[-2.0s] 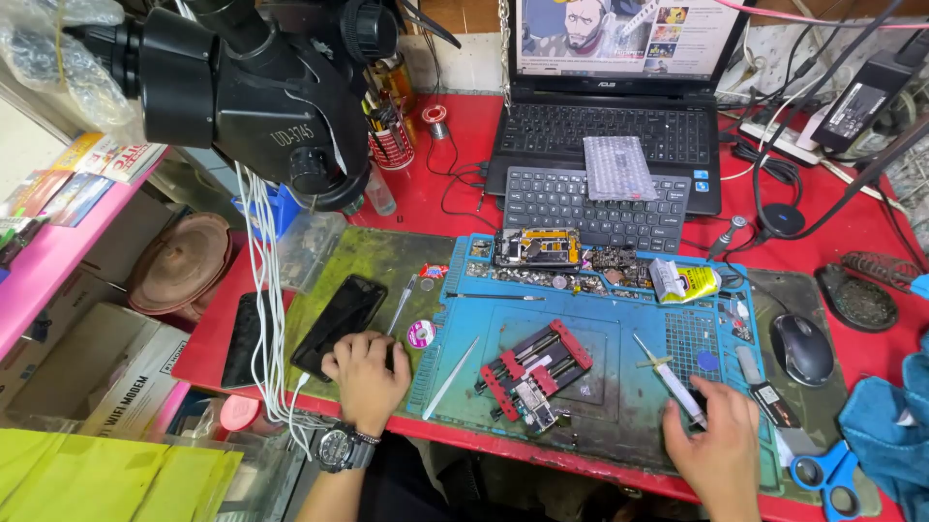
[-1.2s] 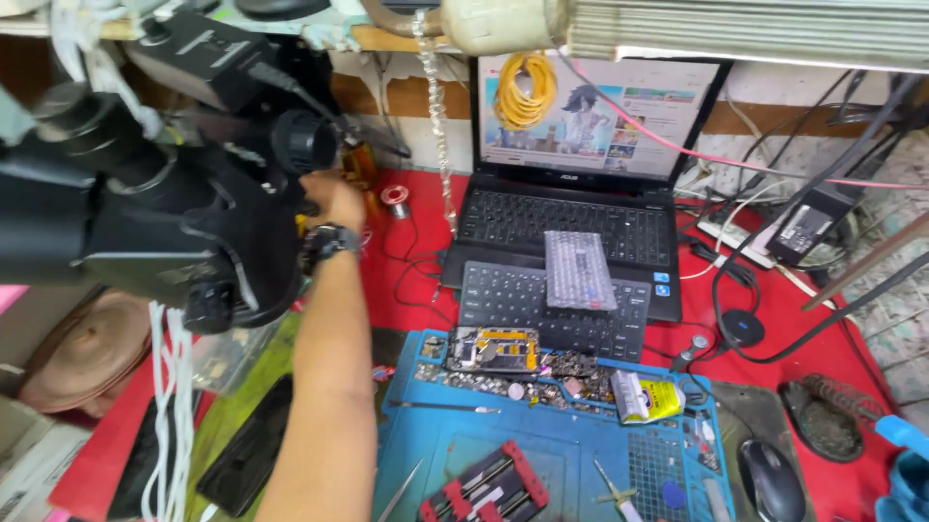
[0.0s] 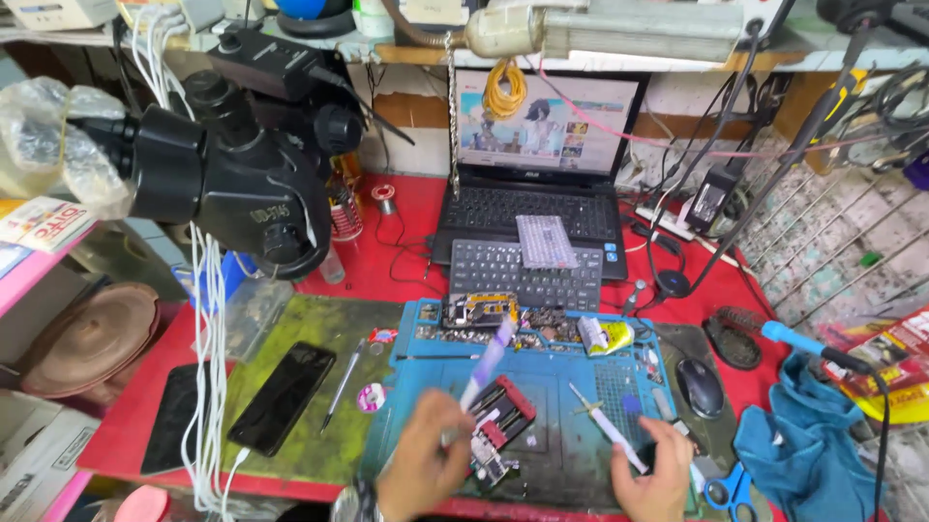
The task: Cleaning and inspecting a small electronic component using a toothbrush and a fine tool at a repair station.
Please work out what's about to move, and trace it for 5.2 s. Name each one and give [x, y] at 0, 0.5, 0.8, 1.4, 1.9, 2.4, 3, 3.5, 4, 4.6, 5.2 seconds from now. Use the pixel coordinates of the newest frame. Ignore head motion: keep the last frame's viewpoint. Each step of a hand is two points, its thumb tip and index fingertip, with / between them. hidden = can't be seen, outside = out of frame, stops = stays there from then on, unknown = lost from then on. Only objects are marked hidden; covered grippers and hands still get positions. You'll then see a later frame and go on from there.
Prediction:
white and purple toothbrush: [483, 370] outside outside [525, 510] [538, 513] [517, 509] [521, 520] [508, 515] [507, 510] [514, 513] [547, 517]
left hand: [461, 430]/[473, 428] outside [465, 490]/[448, 444] [471, 478]/[446, 429] [465, 477]/[441, 430] stops
right hand: [622, 445]/[643, 421] outside outside outside/[535, 516] outside outside/[527, 521] outside outside outside outside outside

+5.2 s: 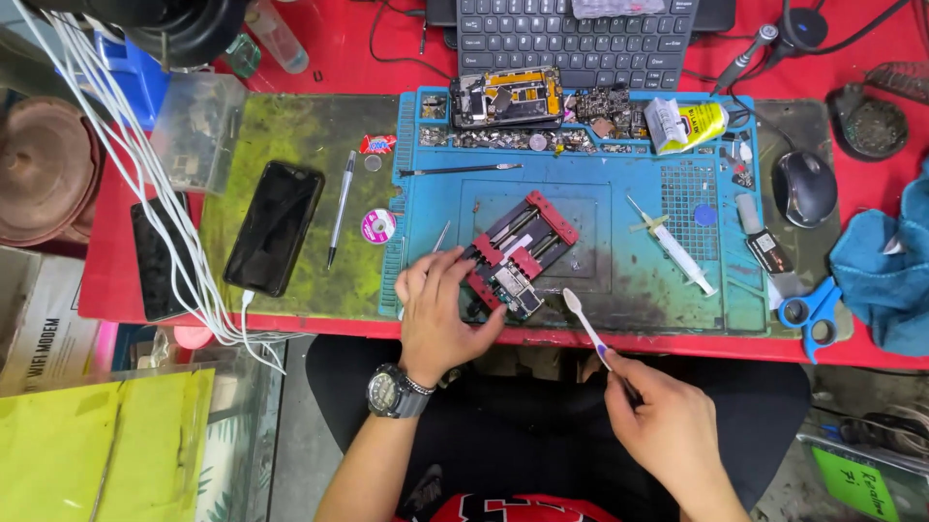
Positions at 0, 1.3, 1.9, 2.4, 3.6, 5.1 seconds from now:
white and purple toothbrush: [597, 341] [555, 324] [560, 328] [562, 325] [577, 335] [568, 334]
right hand: [618, 381]/[606, 353] [575, 365]/[564, 339] [583, 367]/[572, 343] [588, 364]/[575, 341] [603, 372]/[591, 358] [592, 371]/[579, 356]

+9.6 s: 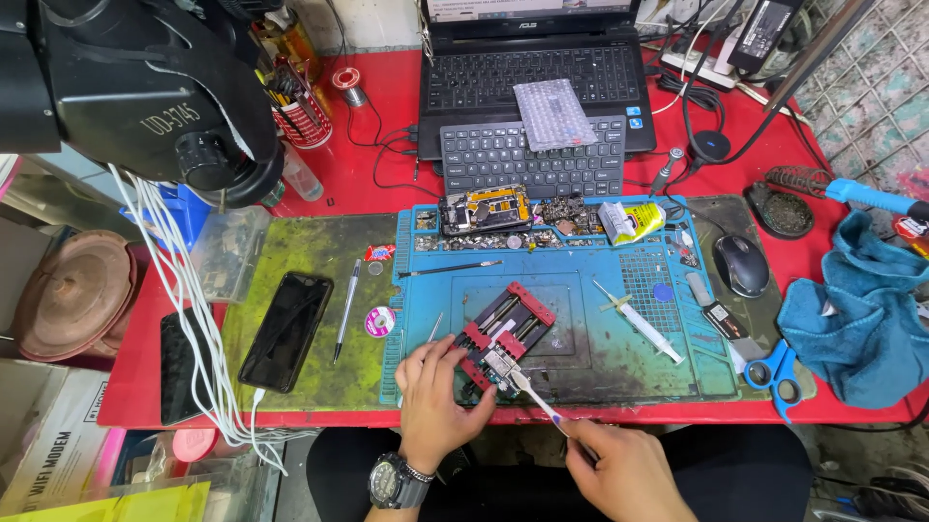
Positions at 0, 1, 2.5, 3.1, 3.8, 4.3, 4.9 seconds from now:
right hand: [574, 448]/[563, 429] [581, 451]/[566, 442] [568, 446]/[554, 423] [569, 443]/[554, 425] [572, 448]/[559, 429] [583, 446]/[570, 419] [557, 436]/[546, 415]

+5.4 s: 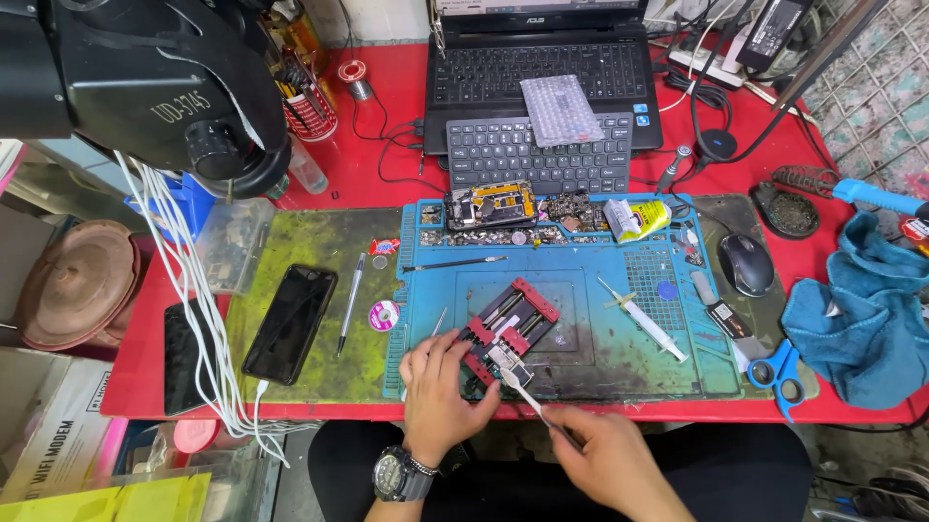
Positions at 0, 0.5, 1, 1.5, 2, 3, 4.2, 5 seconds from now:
white and purple toothbrush: [539, 409] [545, 405] [544, 406] [560, 397] [547, 404] [556, 408] stops
right hand: [555, 433]/[543, 414] [557, 429]/[546, 409] [561, 433]/[546, 412] [574, 423]/[562, 402] [563, 431]/[549, 408] [572, 434]/[560, 410] [580, 435]/[564, 416] [579, 429]/[566, 412]

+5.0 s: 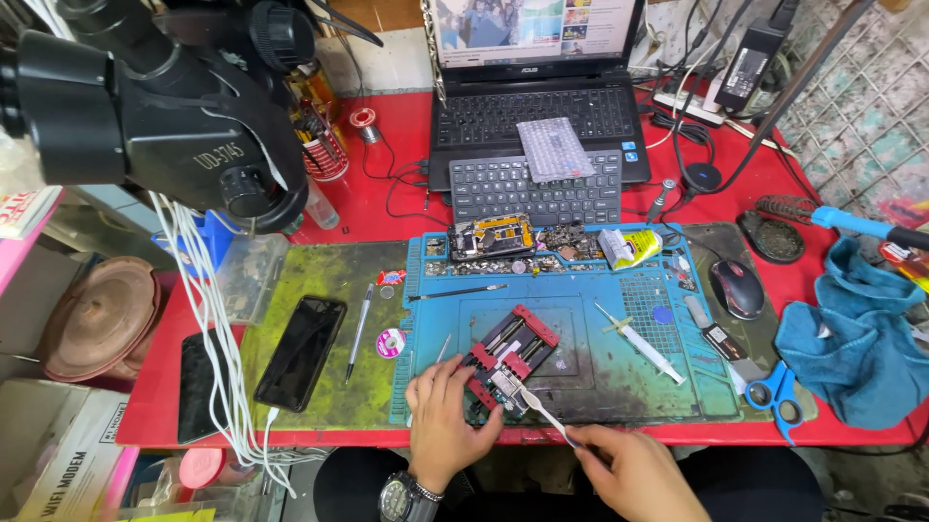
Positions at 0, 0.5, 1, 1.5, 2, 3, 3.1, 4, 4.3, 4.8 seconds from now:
white and purple toothbrush: [563, 429] [555, 421] [557, 424] [552, 422] [554, 422] [558, 426] [554, 424] [562, 430] [589, 439] [556, 427]
right hand: [580, 453]/[568, 436] [571, 445]/[557, 426] [573, 448]/[560, 427] [569, 446]/[556, 425] [572, 447]/[559, 427] [575, 451]/[563, 430] [570, 450]/[558, 426] [580, 459]/[567, 434] [607, 465]/[595, 445] [572, 452]/[562, 430]

